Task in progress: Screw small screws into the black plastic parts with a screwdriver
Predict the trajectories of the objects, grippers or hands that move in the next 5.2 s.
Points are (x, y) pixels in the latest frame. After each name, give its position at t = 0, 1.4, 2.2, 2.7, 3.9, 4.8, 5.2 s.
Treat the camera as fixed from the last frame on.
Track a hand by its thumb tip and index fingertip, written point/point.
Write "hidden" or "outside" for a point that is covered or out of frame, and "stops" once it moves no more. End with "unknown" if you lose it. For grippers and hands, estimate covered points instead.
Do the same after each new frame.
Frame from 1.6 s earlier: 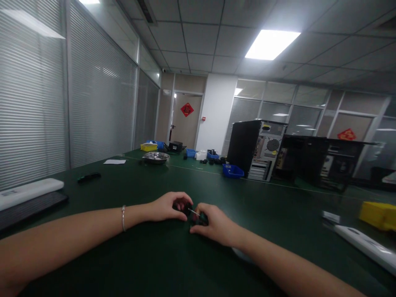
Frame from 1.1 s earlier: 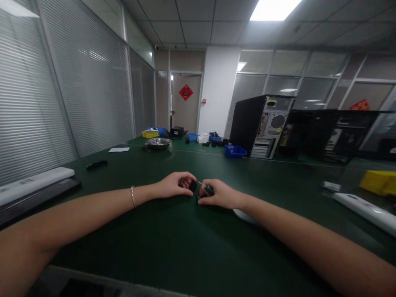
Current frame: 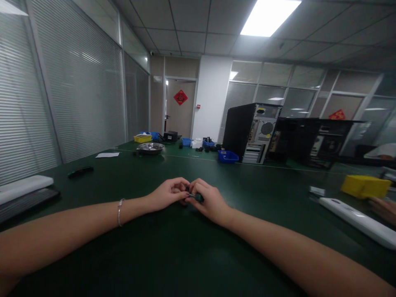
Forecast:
small black plastic part: (186, 193) (175, 181) (178, 198) (177, 195) (178, 189) stops
left hand: (190, 198)/(193, 190) (174, 180)/(179, 180) (181, 205)/(188, 197) (182, 202)/(186, 197) (182, 194)/(186, 189) stops
right hand: (190, 203)/(193, 202) (194, 199)/(197, 197) (195, 199)/(192, 189) (193, 201)/(191, 190) (193, 201)/(187, 193) stops

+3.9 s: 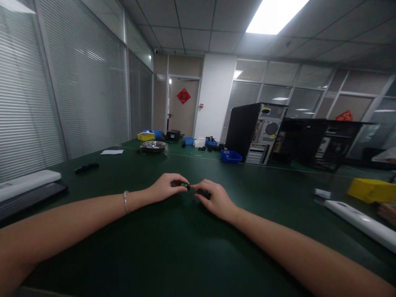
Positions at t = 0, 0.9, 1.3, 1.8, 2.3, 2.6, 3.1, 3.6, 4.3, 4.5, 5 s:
left hand: (187, 190)/(190, 185) (187, 189)/(191, 186) (187, 188)/(192, 186) (186, 183)/(189, 181) (187, 185)/(189, 177) (188, 186)/(192, 178) (187, 188)/(192, 184) stops

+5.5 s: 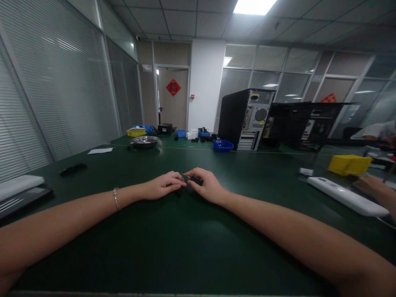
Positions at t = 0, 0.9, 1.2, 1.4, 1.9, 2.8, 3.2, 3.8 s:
small screwdriver with dark green handle: (196, 180) (194, 183) (195, 180) (199, 175) (199, 174) (196, 179) (223, 151) (211, 167)
small black plastic part: (183, 185) (180, 181) (179, 179) (178, 176) (182, 178) (173, 168) (170, 164) hidden
left hand: (181, 186)/(189, 188) (181, 188)/(185, 177) (179, 187)/(183, 174) (180, 185)/(184, 172) (185, 188)/(188, 175) (189, 180)/(192, 181) (173, 163)/(174, 163) (151, 160)/(151, 162)
right hand: (191, 183)/(185, 176) (188, 194)/(188, 184) (188, 196)/(189, 183) (189, 188)/(194, 177) (185, 182)/(193, 175) (185, 188)/(190, 180) (213, 153)/(219, 156) (205, 170)/(209, 171)

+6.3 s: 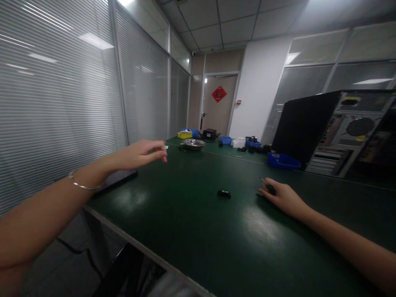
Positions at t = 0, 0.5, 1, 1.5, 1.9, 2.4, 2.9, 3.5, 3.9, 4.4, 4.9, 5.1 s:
small screwdriver with dark green handle: (270, 188) (269, 188) (270, 189) (271, 192) (255, 196) (255, 202) (255, 202) (262, 199) stops
small black plastic part: (224, 194) (225, 193) (226, 192) (227, 190) (226, 186) (228, 189) (230, 192) (235, 189) stops
left hand: (168, 156)/(166, 160) (239, 212)/(247, 201) (235, 202)/(240, 206) (236, 201)/(238, 196) (236, 195)/(239, 192) (237, 199)/(239, 193) (241, 201)/(243, 196) (247, 196)/(251, 193) (247, 195)/(251, 191) (247, 196)/(250, 192) (247, 193)/(246, 186) (243, 193)/(244, 187)
right hand: (260, 191)/(267, 194) (261, 192)/(267, 194) (261, 193)/(267, 194) (260, 193)/(266, 195) (247, 193)/(242, 194) (247, 199)/(239, 196) (248, 201)/(241, 200) (253, 198)/(248, 200) stops

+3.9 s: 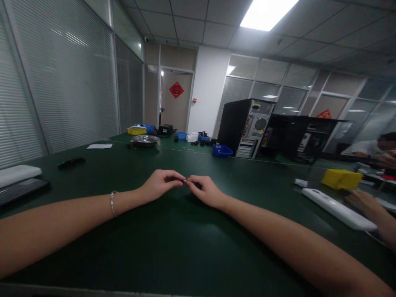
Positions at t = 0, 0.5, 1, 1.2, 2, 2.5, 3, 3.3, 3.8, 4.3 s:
small black plastic part: (176, 181) (177, 182) (177, 179) (176, 179) (177, 176) (178, 180) (179, 179) (179, 179) (176, 187) (178, 196)
left hand: (182, 185)/(187, 180) (182, 186)/(186, 182) (182, 183)/(184, 176) (180, 183)/(181, 178) (180, 181)/(183, 173) (179, 183)/(185, 178) (179, 181)/(185, 178) (179, 181)/(185, 177) (180, 182)/(185, 188) (182, 189)/(189, 188)

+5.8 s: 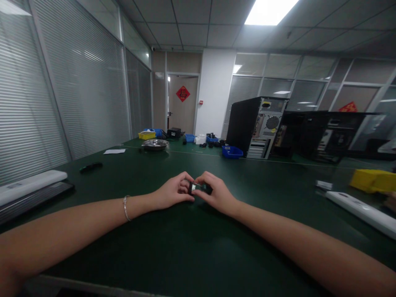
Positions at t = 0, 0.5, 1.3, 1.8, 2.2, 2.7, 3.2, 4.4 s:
small screwdriver with dark green handle: (206, 188) (206, 189) (206, 189) (206, 192) (207, 179) (206, 185) stops
small black plastic part: (191, 188) (191, 188) (154, 153) (137, 153) (170, 165) (184, 177) stops
left hand: (194, 200)/(195, 185) (195, 197)/(197, 182) (154, 151)/(157, 152) (137, 150)/(141, 153) (173, 167)/(176, 163) (186, 180)/(192, 177) stops
right hand: (196, 193)/(196, 186) (196, 193)/(194, 185) (198, 193)/(193, 183) (198, 194)/(193, 188) (203, 182)/(198, 173) (200, 188)/(193, 179) stops

